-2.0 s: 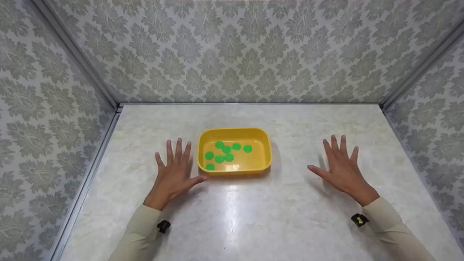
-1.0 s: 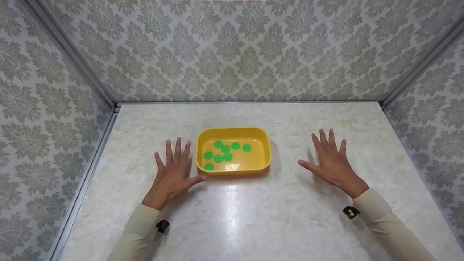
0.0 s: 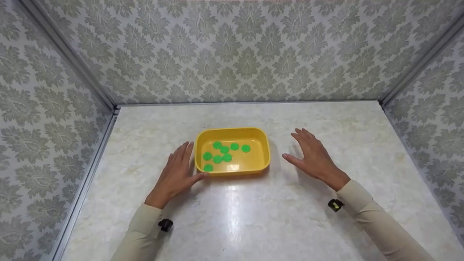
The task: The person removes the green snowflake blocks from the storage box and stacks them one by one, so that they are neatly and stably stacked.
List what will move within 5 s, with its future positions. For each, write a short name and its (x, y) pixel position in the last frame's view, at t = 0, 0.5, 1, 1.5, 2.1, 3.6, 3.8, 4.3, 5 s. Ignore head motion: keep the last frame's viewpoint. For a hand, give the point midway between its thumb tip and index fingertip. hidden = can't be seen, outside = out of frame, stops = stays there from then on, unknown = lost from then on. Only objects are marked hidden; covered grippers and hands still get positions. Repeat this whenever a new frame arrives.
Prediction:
green snowflake block: (246, 149) (246, 149) (246, 149) (246, 149) (246, 149) (243, 154) (241, 155) (242, 150) (256, 148)
right hand: (283, 143) (272, 142) (262, 142) (252, 144) (241, 148) (240, 156) (239, 155) (238, 150) (250, 149)

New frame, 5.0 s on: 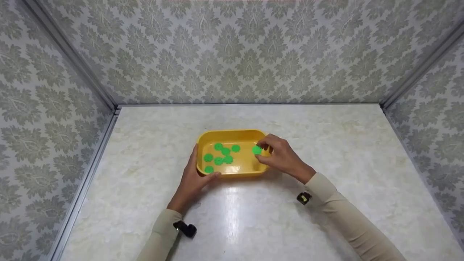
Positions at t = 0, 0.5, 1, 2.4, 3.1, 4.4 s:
green snowflake block: (257, 150) (271, 152) (283, 154) (290, 157) stops
right hand: (252, 151) (265, 153) (277, 154) (284, 156) (284, 155) (276, 146)

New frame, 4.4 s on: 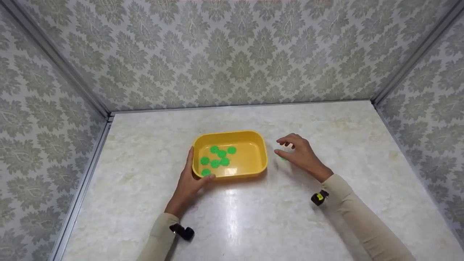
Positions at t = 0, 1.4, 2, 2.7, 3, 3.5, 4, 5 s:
right hand: (271, 146) (234, 147) (228, 148) (234, 152) (234, 152) (232, 154) (227, 153) (229, 150)

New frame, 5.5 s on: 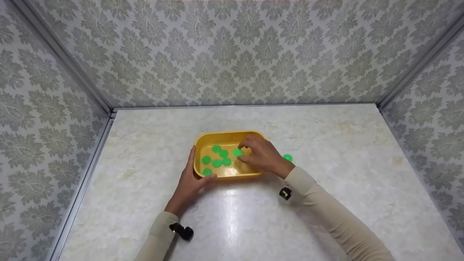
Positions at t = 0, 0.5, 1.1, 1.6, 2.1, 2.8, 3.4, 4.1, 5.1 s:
green snowflake block: (238, 153) (239, 155) (248, 156) (258, 157) (264, 160) (276, 158) (286, 160) stops
right hand: (234, 153) (236, 156) (245, 158) (254, 158) (259, 161) (272, 159) (281, 159) stops

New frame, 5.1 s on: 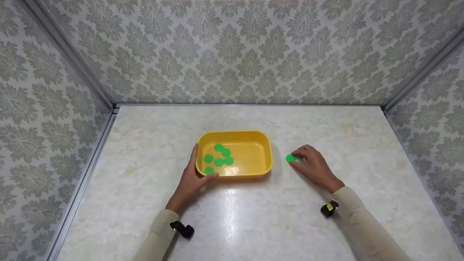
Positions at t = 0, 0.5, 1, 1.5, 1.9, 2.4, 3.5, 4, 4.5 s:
right hand: (285, 158) (285, 156) (278, 152) (265, 149) (254, 148) (241, 151) (227, 159) stops

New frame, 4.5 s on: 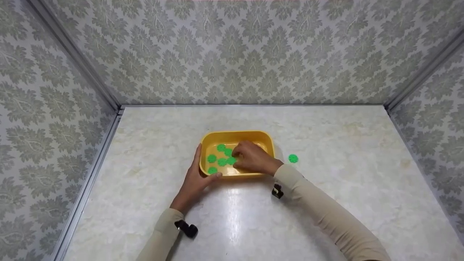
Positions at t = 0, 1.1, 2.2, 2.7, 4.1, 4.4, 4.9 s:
green snowflake block: (232, 161) (230, 163) (245, 156) (256, 152) (285, 153) (289, 154) (292, 156)
right hand: (230, 162) (228, 162) (242, 156) (252, 153) (280, 154) (284, 155) (287, 156)

